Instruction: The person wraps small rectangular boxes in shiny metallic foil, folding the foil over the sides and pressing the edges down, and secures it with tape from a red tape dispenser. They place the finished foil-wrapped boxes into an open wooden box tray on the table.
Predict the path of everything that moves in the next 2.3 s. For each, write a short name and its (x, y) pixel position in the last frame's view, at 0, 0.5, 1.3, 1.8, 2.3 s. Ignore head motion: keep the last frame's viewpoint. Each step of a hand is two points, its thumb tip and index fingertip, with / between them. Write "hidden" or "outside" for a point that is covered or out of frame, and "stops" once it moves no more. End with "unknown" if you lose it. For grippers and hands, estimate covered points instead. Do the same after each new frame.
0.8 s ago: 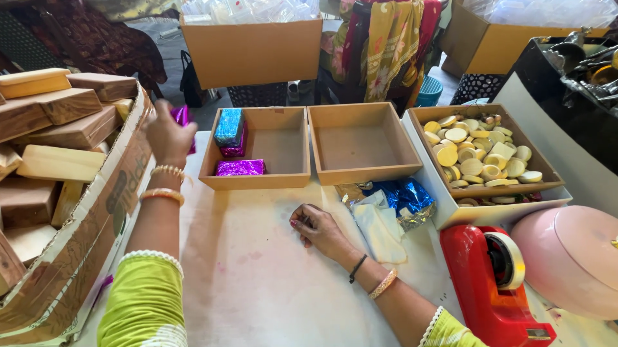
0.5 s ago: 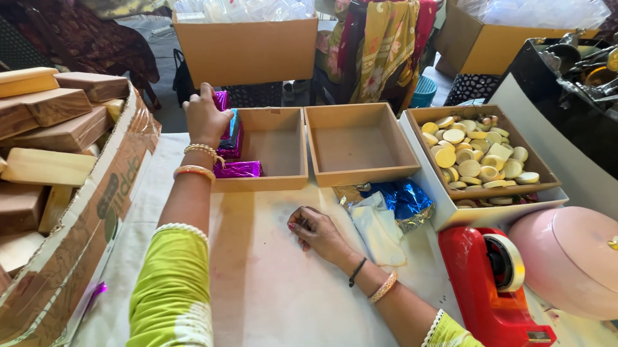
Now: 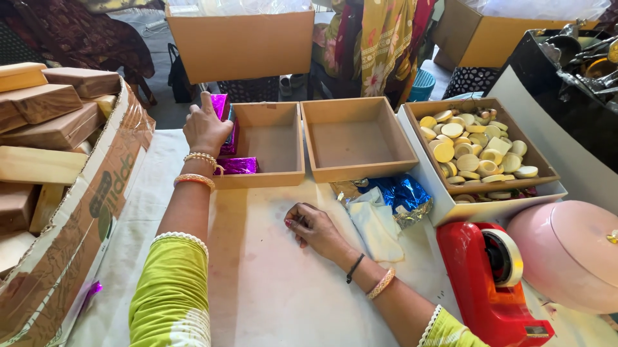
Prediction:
magenta foil-wrapped box: (217, 107) (201, 111) stops
left hand: (228, 120)/(206, 97) (275, 191)/(263, 176) (250, 181)/(259, 171) (259, 197)/(264, 177) outside/(236, 299)
right hand: (287, 222)/(289, 224) (286, 222)/(289, 224) (301, 208)/(306, 198) (303, 210)/(303, 196) (320, 205)/(320, 190)

